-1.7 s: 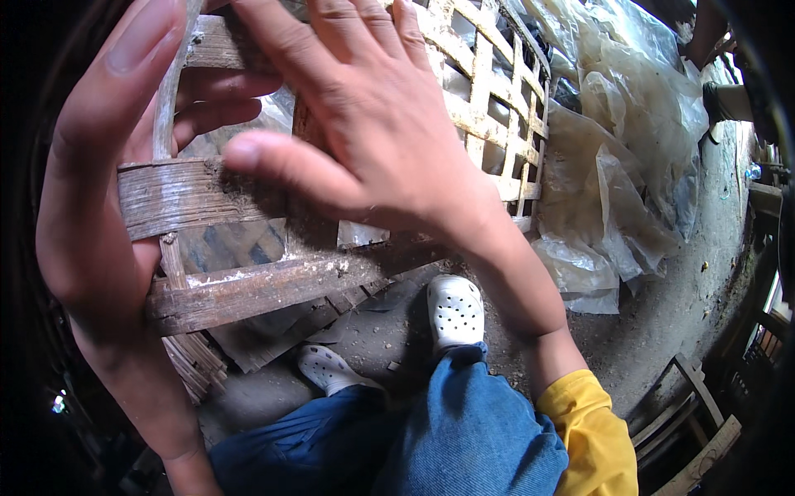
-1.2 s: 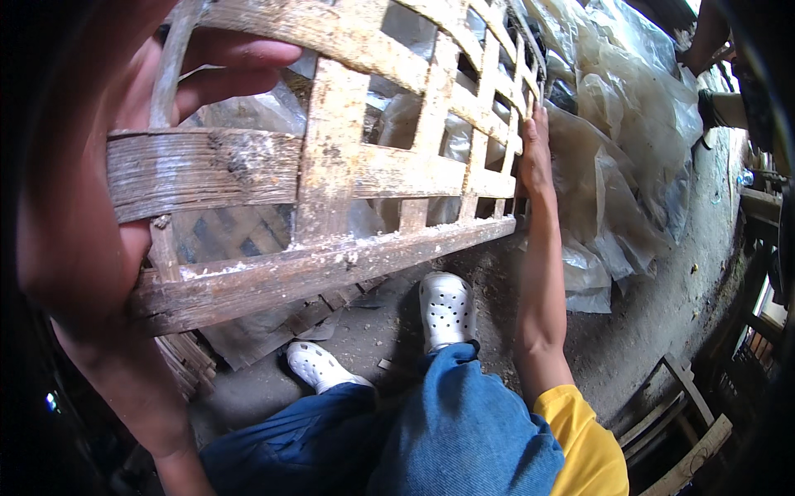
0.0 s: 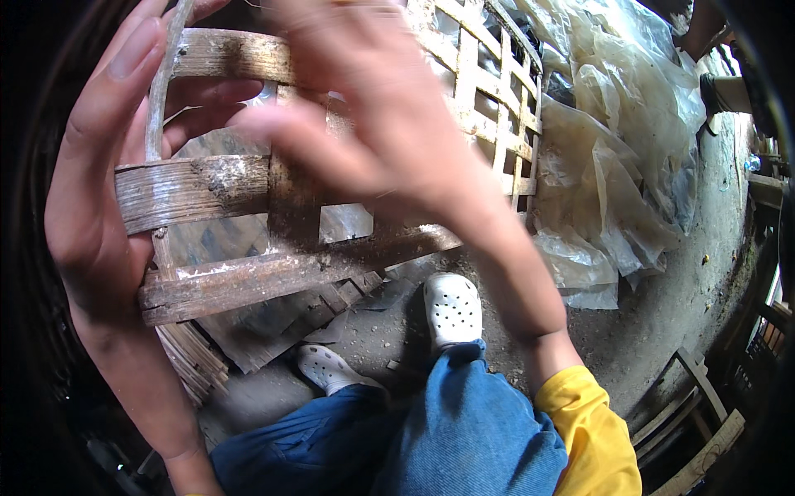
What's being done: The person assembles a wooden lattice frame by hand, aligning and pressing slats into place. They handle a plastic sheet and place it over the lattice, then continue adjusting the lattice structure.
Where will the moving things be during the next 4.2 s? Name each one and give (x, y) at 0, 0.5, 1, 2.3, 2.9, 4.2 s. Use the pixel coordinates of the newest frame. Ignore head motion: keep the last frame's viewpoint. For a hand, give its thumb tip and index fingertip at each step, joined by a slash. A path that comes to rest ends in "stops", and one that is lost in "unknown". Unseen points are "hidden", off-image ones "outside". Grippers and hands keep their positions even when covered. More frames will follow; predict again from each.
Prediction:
woven bamboo lattice frame: (366, 124) (368, 125) hidden (367, 128) (351, 133) outside
left hand: (104, 57)/outside (132, 59)/(183, 1) unknown
right hand: (302, 100)/outside (519, 130)/(526, 104) (266, 125)/outside (489, 119)/(508, 83) (264, 138)/(293, 14) (687, 73)/(705, 50)

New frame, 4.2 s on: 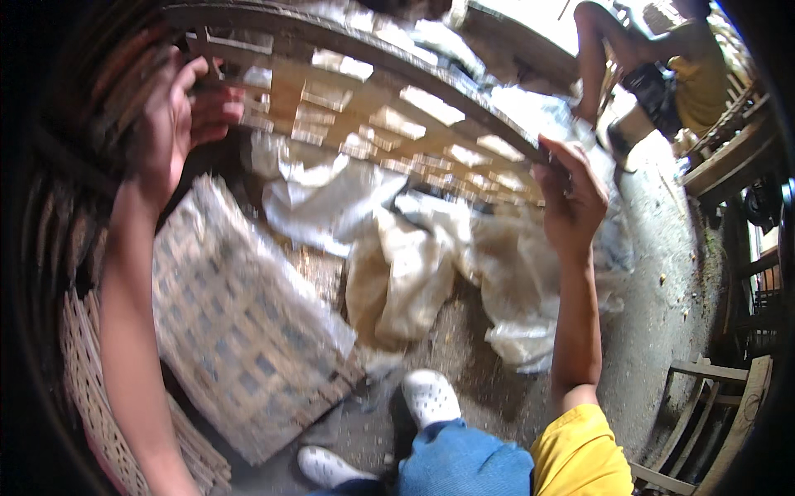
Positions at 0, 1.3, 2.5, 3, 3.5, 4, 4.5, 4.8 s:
woven bamboo lattice frame: (373, 109) (346, 179) (329, 197) (319, 199) (316, 207) (324, 209) (334, 236) (343, 249)
left hand: (182, 63)/(224, 71) (225, 186)/(243, 214) (210, 177)/(239, 186) (206, 185)/(233, 190) (210, 202)/(231, 205) (220, 202)/(241, 196) (242, 235)/(239, 205) (229, 229)/(233, 198)
right hand: (535, 168)/(540, 144) (460, 134)/(447, 112) (424, 248)/(439, 222) (343, 258)/(362, 200) (363, 278)/(376, 224) (394, 222)/(406, 234) (411, 240)/(416, 218) (423, 253)/(435, 223)

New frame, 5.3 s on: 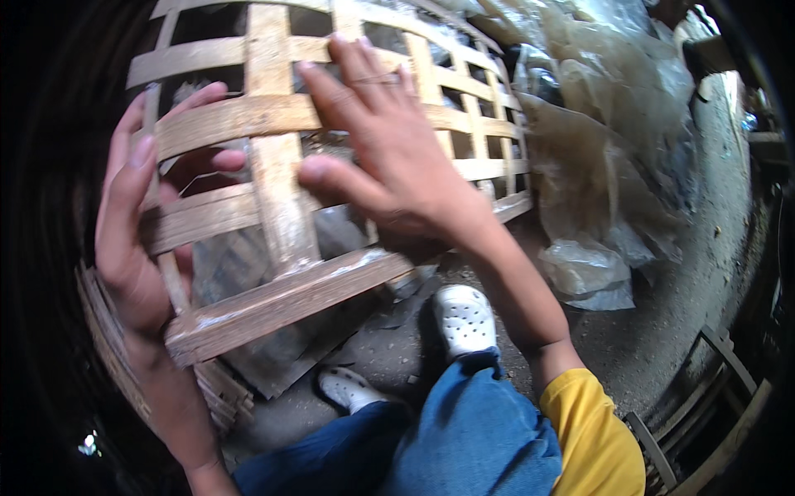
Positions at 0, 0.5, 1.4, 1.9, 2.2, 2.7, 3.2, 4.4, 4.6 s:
woven bamboo lattice frame: (348, 136) (313, 159) (308, 159) stops
left hand: (129, 146)/(170, 90) (133, 153)/(169, 97) (123, 152)/(168, 94) (119, 153)/(167, 86) (111, 156)/(164, 90) (119, 153)/(168, 91) (116, 152)/(169, 86) (114, 146)/(169, 82) (110, 149)/(170, 81)
right hand: (296, 184)/(312, 69) (436, 211)/(415, 174) (378, 260)/(363, 244) (390, 248)/(384, 223) (390, 254)/(377, 232) (374, 255)/(364, 241) (368, 264)/(361, 245) (371, 260)/(358, 246) (365, 265)/(350, 251)

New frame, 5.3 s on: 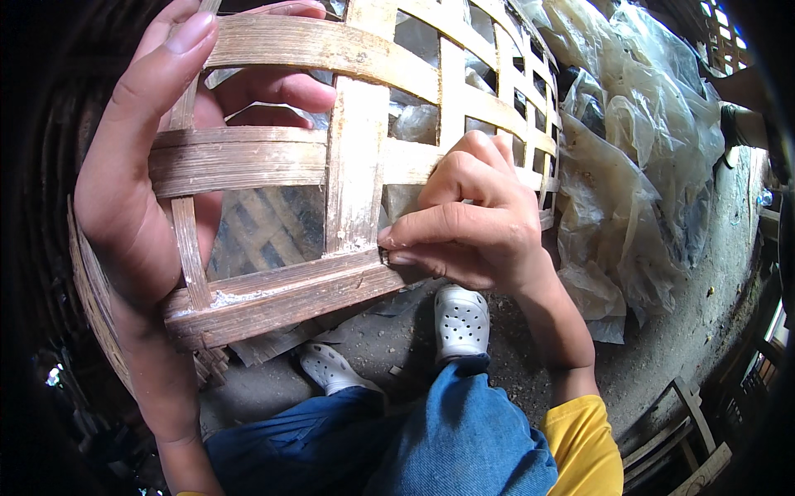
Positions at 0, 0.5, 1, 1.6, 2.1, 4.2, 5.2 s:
left hand: (163, 30)/outside (158, 20)/outside (167, 44)/outside (173, 43)/outside unknown
right hand: (396, 257)/(396, 242) (394, 263)/(393, 248) (585, 171)/(574, 150) (618, 199)/(631, 183) (457, 267)/(465, 220) (487, 257)/(494, 241) (485, 257)/(486, 238)

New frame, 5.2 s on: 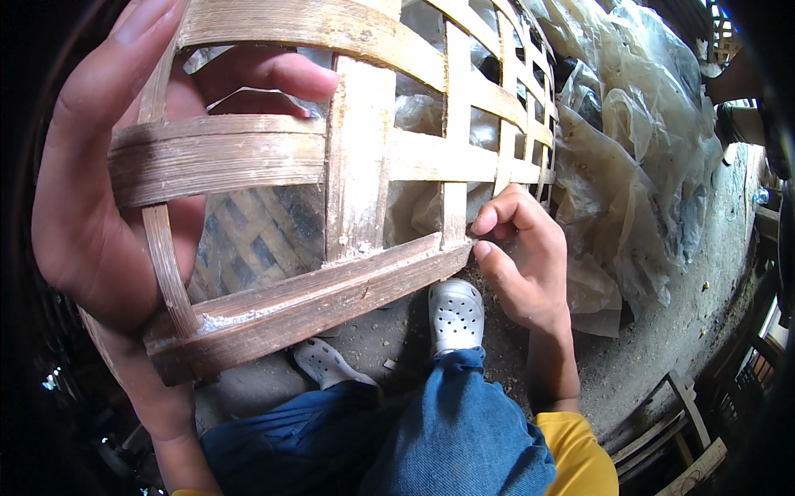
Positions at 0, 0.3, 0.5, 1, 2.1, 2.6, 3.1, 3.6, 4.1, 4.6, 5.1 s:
left hand: (113, 24)/outside (125, 16)/outside (142, 11)/outside (131, 21)/outside (142, 18)/outside (131, 21)/outside (92, 49)/outside (100, 36)/outside (92, 48)/outside (120, 33)/outside (143, 33)/outside
right hand: (481, 251)/(482, 232) (485, 255)/(489, 237) (477, 255)/(478, 237) (463, 231)/(474, 230) (554, 188)/(561, 192) (517, 227)/(525, 223) (520, 223)/(526, 222) (510, 222)/(521, 224) (508, 220)/(518, 223) (573, 198)/(561, 198) (580, 191)/(587, 180)

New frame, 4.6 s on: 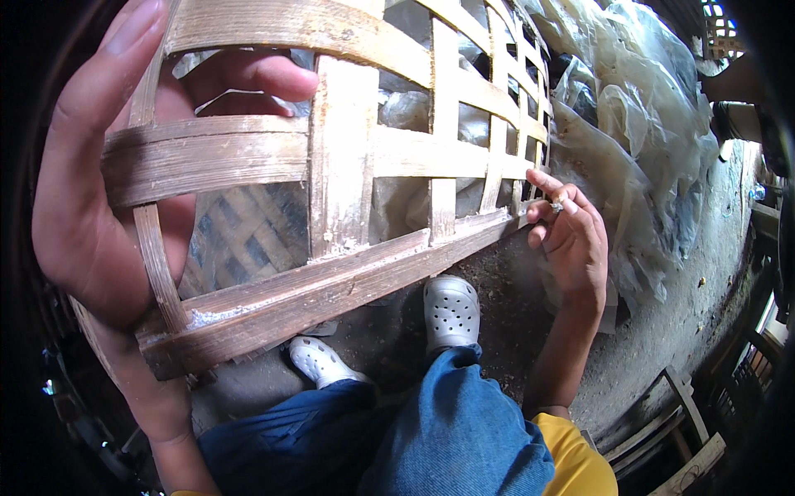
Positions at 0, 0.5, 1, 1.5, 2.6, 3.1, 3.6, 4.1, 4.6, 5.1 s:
left hand: (107, 33)/outside (130, 32)/outside (117, 41)/outside (101, 47)/outside unknown
right hand: (569, 194)/(556, 194) (576, 187)/(583, 176) (533, 208)/(539, 186) (497, 213)/(495, 206) (476, 202)/(477, 184) (359, 256)/(331, 241) (366, 248)/(373, 214) (391, 285)/(390, 221) (397, 273)/(397, 206) outside

